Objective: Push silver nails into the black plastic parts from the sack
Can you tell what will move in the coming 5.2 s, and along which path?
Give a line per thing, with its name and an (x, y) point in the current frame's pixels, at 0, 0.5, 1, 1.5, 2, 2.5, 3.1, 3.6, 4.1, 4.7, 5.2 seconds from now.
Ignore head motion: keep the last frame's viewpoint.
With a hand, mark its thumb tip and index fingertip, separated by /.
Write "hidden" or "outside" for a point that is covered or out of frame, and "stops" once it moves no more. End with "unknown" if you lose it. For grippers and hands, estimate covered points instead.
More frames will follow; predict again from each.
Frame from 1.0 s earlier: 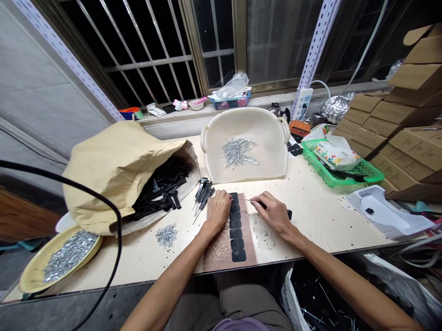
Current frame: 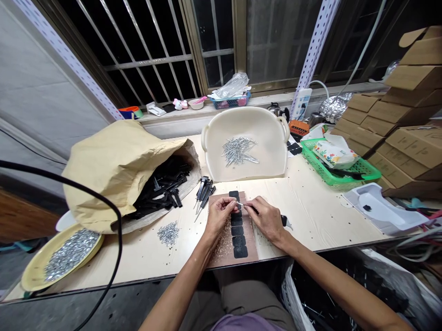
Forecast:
black plastic part with metal pin: (264, 212) (263, 214) (261, 217) (256, 219) (258, 219) (257, 213) (260, 209) (258, 197) (257, 205) stops
small silver nail: (237, 203) (237, 205) (236, 208) (235, 209) (235, 209) (233, 207) (235, 203) (235, 202) (235, 216) (234, 216) (234, 213)
left hand: (237, 202)/(236, 201) (237, 204)/(237, 203) (235, 206)/(237, 204) (234, 207)/(235, 205) (236, 209)/(235, 208) (232, 206)/(231, 207) (232, 206)/(229, 197) (226, 211)/(226, 201) (224, 213)/(225, 201) stops
right hand: (247, 207)/(245, 205) (246, 210)/(245, 209) (245, 212)/(243, 211) (242, 211)/(242, 216) (239, 213)/(238, 210) (245, 211)/(244, 211) (248, 206)/(248, 206) (249, 203)/(249, 204) (248, 207)/(248, 210) stops

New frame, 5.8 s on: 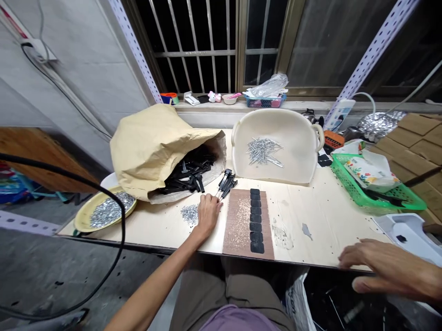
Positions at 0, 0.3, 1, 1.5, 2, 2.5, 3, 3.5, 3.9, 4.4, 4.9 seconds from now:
black plastic part with metal pin: hidden (216, 191) (235, 233) (242, 230) (238, 223) (245, 220) (248, 223) (251, 228) (251, 226) (249, 224) (280, 201)
small silver nail: hidden hidden hidden hidden (206, 217) (220, 215) (224, 215) (225, 217) (225, 218) (227, 215) (257, 196)
left hand: (222, 203)/(220, 202) (212, 202)/(213, 202) (187, 232)/(193, 232) (192, 229)/(196, 228) (205, 216)/(207, 218) (218, 215)/(220, 214) (221, 215)/(224, 213) (221, 215)/(223, 213) (221, 216)/(223, 214) (225, 214)/(227, 213) (241, 214)/(237, 199)
right hand: (346, 272)/(337, 264) (296, 242)/(286, 234) (237, 233)/(225, 233) (240, 233)/(233, 230) (233, 224)/(233, 222) (236, 219)/(237, 218) (237, 221)/(235, 218) (236, 222)/(236, 223) (234, 222)/(237, 223) (235, 217)/(238, 226) (266, 198)/(266, 198)

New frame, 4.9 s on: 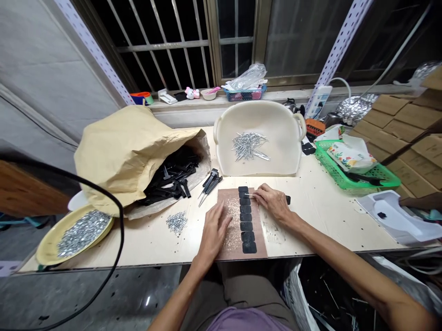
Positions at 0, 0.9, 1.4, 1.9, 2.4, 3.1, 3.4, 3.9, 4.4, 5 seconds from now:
black plastic part with metal pin: (269, 198) (266, 203) (266, 192) (273, 220) (267, 208) hidden hidden hidden hidden hidden
black plastic part with metal pin: hidden hidden hidden hidden hidden hidden hidden (199, 185) (219, 243) (224, 247)
small silver nail: (246, 195) (244, 210) (244, 197) (246, 230) (243, 214) hidden hidden hidden hidden hidden
left hand: (230, 217)/(225, 201) (233, 221)/(232, 205) (233, 221)/(232, 205) (234, 221)/(232, 207) (232, 221)/(231, 208) (205, 206)/(204, 205) (204, 200)/(200, 197) (191, 192)/(196, 192) (194, 242)/(201, 233) (163, 232)/(168, 229)
right hand: (255, 196)/(255, 196) (253, 203)/(253, 206) (253, 196)/(254, 198) (257, 225)/(259, 225) (252, 214)/(254, 215) unknown

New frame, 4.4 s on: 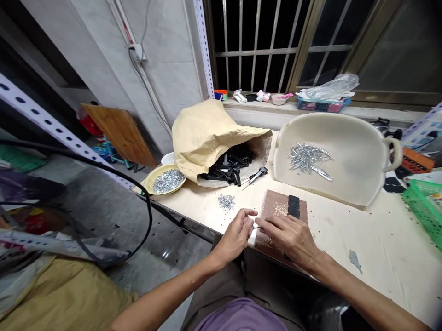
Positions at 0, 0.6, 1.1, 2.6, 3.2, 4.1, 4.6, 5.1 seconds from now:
black plastic part with metal pin: (274, 230) (273, 237) (273, 233) (288, 227) (279, 236) (329, 219) (323, 231) (322, 222)
small silver nail: hidden hidden hidden (261, 212) (259, 214) (297, 203) (294, 228) (294, 219)
left hand: (254, 219)/(256, 215) (217, 202)/(219, 202) (222, 198)/(222, 200) (259, 211)/(260, 212) (259, 212)/(259, 213) (282, 210)/(280, 201) (281, 220)/(284, 207) (280, 220)/(282, 206)
right hand: (268, 229)/(256, 220) (268, 237)/(265, 235) (269, 233)/(264, 228) (270, 217)/(270, 219) (264, 216)/(268, 231) (309, 210)/(306, 209) (309, 222)/(305, 227) unknown

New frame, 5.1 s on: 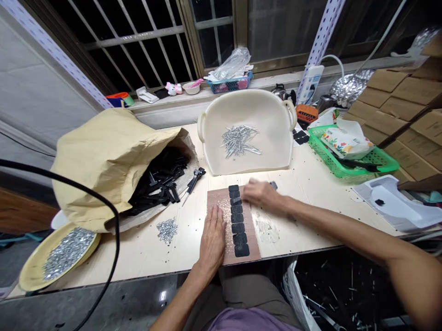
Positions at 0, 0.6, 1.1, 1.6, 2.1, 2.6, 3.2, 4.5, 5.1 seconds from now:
black plastic part with metal pin: (257, 206) (254, 197) (281, 222) hidden hidden hidden hidden hidden hidden
black plastic part with metal pin: hidden hidden hidden (186, 189) (205, 261) (211, 252) (202, 245) (219, 230) (240, 223)
small silver nail: (235, 216) (232, 206) hidden hidden hidden hidden hidden hidden hidden
small silver nail: hidden hidden hidden hidden hidden hidden hidden (186, 231) (211, 215)
left hand: (224, 224)/(222, 208) (224, 224)/(223, 209) (219, 225)/(219, 211) (179, 203)/(181, 204) (183, 269)/(191, 275) (164, 253)/(165, 253) (160, 248)/(163, 247) (181, 234)/(184, 228) (210, 215)/(212, 215)

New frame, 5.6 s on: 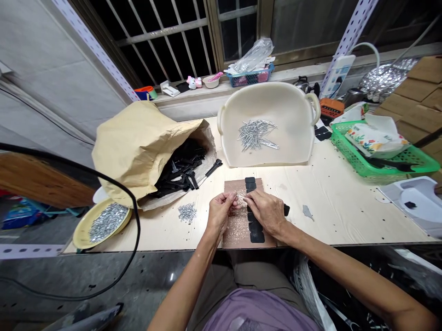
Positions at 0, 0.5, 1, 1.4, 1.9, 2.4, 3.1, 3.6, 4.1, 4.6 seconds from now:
black plastic part with metal pin: (265, 204) (266, 207) (281, 184) (275, 200) (275, 174) (271, 183) hidden hidden hidden hidden
black plastic part with metal pin: (213, 168) (213, 168) (213, 168) (213, 168) (213, 168) (213, 168) (213, 168) (213, 172) (219, 170) (259, 199)
small silver nail: (238, 196) (241, 198) (254, 183) (252, 213) (253, 179) (249, 189) hidden hidden hidden hidden
left hand: (238, 194)/(237, 197) (240, 195)/(239, 199) (238, 195)/(237, 188) (237, 200)/(238, 194) (233, 198)/(235, 191) (233, 199)/(235, 192) (233, 201)/(237, 194) (174, 212)/(178, 205) (179, 209)/(182, 207) unknown
right hand: (247, 199)/(249, 200) (248, 200)/(250, 202) (262, 185)/(262, 185) (261, 202)/(264, 206) (259, 182)/(260, 183) (257, 187)/(259, 192) (338, 227)/(328, 221) (206, 182)/(206, 183) (204, 177)/(206, 178) (252, 202)/(250, 200)

